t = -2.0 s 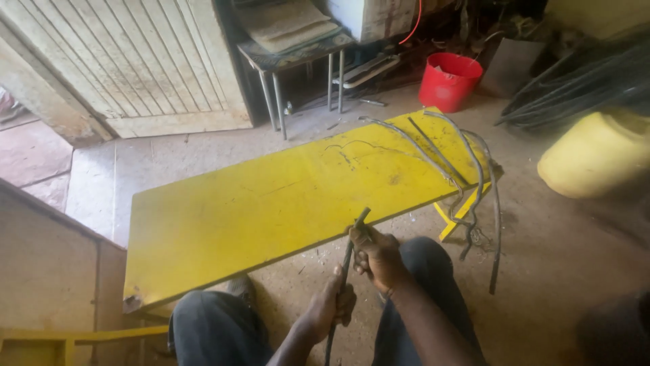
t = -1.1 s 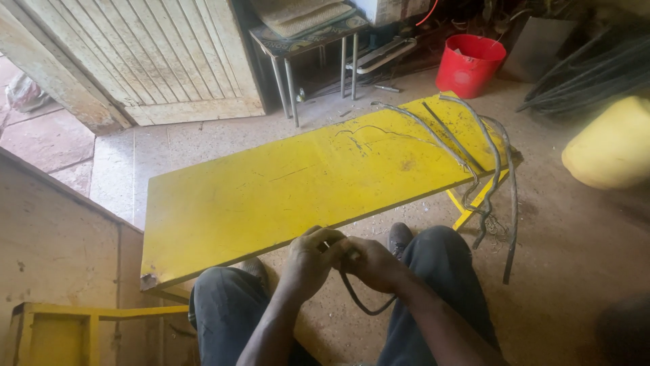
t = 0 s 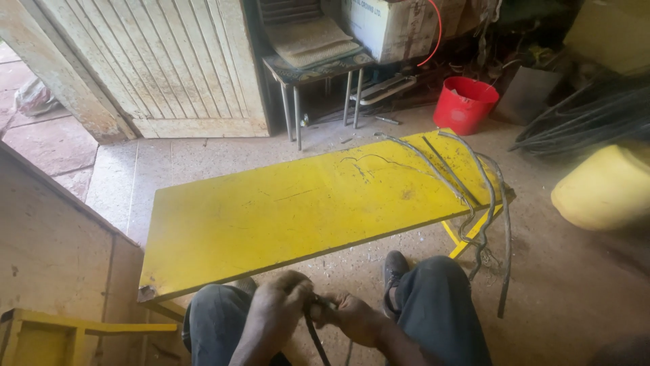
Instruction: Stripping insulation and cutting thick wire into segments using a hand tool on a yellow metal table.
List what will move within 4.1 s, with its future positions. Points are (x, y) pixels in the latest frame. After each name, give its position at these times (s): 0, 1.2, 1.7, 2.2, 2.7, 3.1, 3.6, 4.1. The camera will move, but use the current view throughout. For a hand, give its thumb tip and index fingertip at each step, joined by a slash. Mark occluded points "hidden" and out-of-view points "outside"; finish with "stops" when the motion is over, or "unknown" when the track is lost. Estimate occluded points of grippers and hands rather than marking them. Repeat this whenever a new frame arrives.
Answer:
thick black insulated cable: (316, 339) (378, 319) (376, 325) (321, 287) (321, 285) (330, 299) (322, 314) (329, 317)
small metal cutting blade: (327, 303) (323, 287) (323, 283) hidden hidden hidden (335, 297) (336, 290)
left hand: (309, 283)/(315, 290) (286, 284)/(299, 285) (282, 278)/(299, 275) (308, 264)/(326, 269) (301, 271)/(316, 265) (307, 271)/(316, 278) (255, 264)/(268, 263) (272, 262)/(286, 282)
right hand: (312, 306)/(311, 316) (318, 287)/(313, 298) (315, 279)/(312, 286) (333, 272)/(320, 280) (329, 277)/(323, 282) (331, 277)/(324, 292) (334, 293)/(330, 311) (337, 293)/(336, 311)

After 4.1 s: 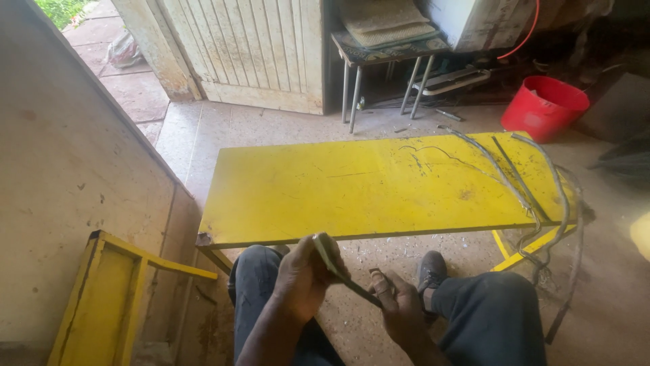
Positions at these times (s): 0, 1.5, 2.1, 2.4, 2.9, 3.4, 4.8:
thick black insulated cable: (368, 297) (387, 282) (396, 253) (393, 274) (371, 248) (378, 260) (381, 263)
small metal cutting blade: (376, 273) (406, 263) (419, 245) (418, 232) (448, 235) (413, 216) (405, 203)
left hand: (323, 233)/(334, 254) (365, 292)/(358, 298) (396, 305)/(414, 323) (387, 283)/(401, 312) (365, 258)/(379, 281) (371, 265)/(377, 289) (374, 267)/(388, 291)
right hand: (376, 277)/(372, 294) (405, 262)/(400, 260) (412, 241)/(413, 243) (415, 229)/(407, 238) (442, 239)/(434, 245) (413, 211)/(411, 218) (401, 199)/(406, 206)

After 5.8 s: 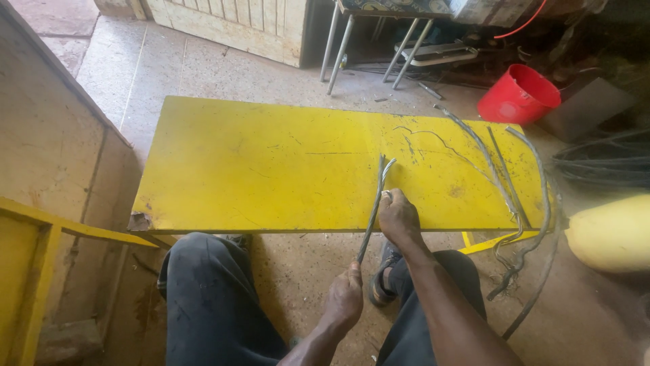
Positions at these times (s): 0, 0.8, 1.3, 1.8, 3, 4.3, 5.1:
thick black insulated cable: (360, 259) (360, 264) (358, 264) (359, 264) (356, 270) (350, 307) (333, 338)
small metal cutting blade: (386, 194) (381, 208) (378, 216) (373, 233) hidden (375, 250) (373, 269)
left hand: (354, 261)/(364, 287) (356, 262)/(363, 293) (354, 259)/(361, 294) (354, 264)/(369, 293) (350, 261)/(365, 295) (362, 255)/(366, 265) (300, 248)/(314, 268)
right hand: (385, 193)/(383, 200) (380, 206)/(377, 217) (379, 214)/(377, 218) (375, 230)/(370, 240) (366, 271)/(366, 264) (348, 242)/(356, 249) (352, 277)/(359, 286)

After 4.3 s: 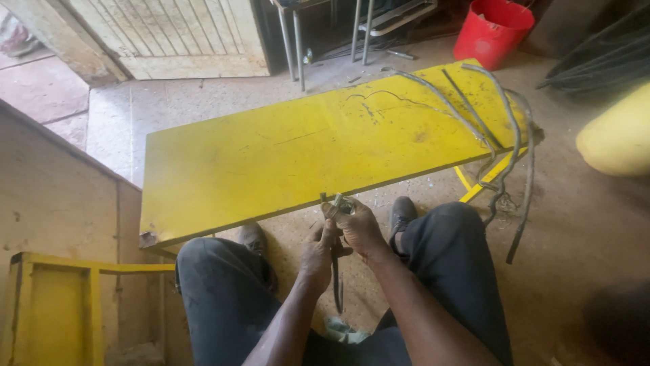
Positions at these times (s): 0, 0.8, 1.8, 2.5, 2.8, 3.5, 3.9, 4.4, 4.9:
thick black insulated cable: (335, 259) (335, 293) (340, 271) (377, 205) (308, 165) (339, 184) (339, 190) (339, 196) (335, 188)
small metal cutting blade: (343, 204) (338, 219) hidden hidden (371, 159) (350, 178) stops
left hand: (333, 212)/(343, 221) (296, 229)/(314, 243) (336, 256)/(349, 265) (345, 260)/(345, 284) (311, 227)/(324, 242) (329, 228)/(344, 243) (334, 226)/(349, 241) (333, 224)/(351, 240) (331, 231)/(346, 225)
right hand: (316, 204)/(329, 209) (321, 230)/(331, 237) (359, 196)/(344, 216) (431, 108)/(418, 121) (373, 147)/(366, 169) (346, 174)/(347, 179) (347, 172)/(350, 177) (345, 173)/(351, 177) (341, 173)/(350, 175)

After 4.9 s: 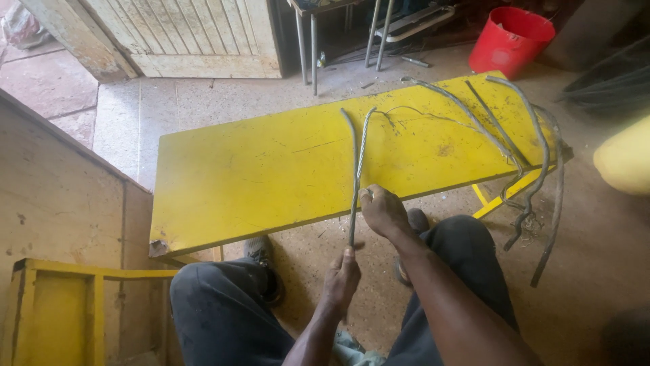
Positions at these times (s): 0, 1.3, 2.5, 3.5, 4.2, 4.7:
thick black insulated cable: (354, 203) (354, 218) (351, 220) (396, 225) (350, 259) (348, 261)
small metal cutting blade: (366, 192) (361, 211) (358, 239) hidden hidden hidden
left hand: (350, 249)/(364, 243) (351, 244)/(371, 273) (346, 237)/(371, 267) (371, 263)/(386, 286) (342, 242)/(353, 263) (340, 248)/(353, 270)
right hand: (362, 189)/(369, 189) (359, 209)/(364, 209) (354, 244)/(355, 240) (412, 179)/(410, 189) (358, 207)/(350, 223) (340, 223)/(339, 229)

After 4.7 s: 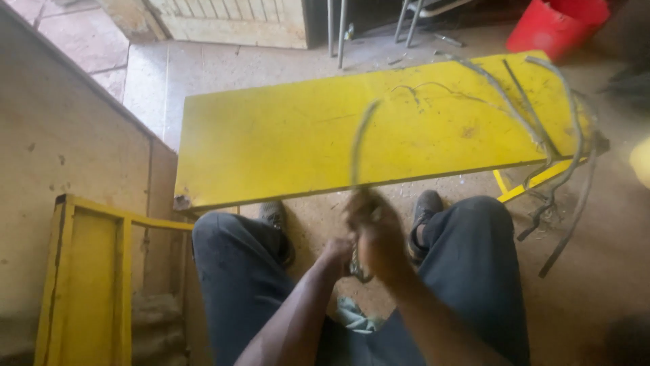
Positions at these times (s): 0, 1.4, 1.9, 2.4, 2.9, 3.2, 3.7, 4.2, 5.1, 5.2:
thick black insulated cable: (357, 239) (424, 156) (385, 164) (351, 127) (355, 156) (356, 167) (356, 169) stops
small metal cutting blade: hidden hidden hidden hidden (390, 174) (379, 175) (367, 173) (364, 172) (359, 173) (359, 174)
left hand: (351, 227)/(361, 250) (373, 256)/(377, 288) (368, 245)/(379, 285) (350, 229)/(369, 247) (345, 217)/(364, 230) (347, 219)/(364, 236) (346, 222)/(363, 238) (346, 229)/(372, 241) (347, 233)/(359, 263) (347, 233)/(361, 262)
right hand: (353, 199)/(351, 204) (478, 26)/(462, 47) (413, 22)/(411, 47) (392, 13)/(379, 41) (388, 173)/(382, 181) (374, 168)/(376, 169) (364, 166)/(369, 168) (360, 170)/(363, 183) (355, 170)/(358, 174) (355, 171)/(358, 174)

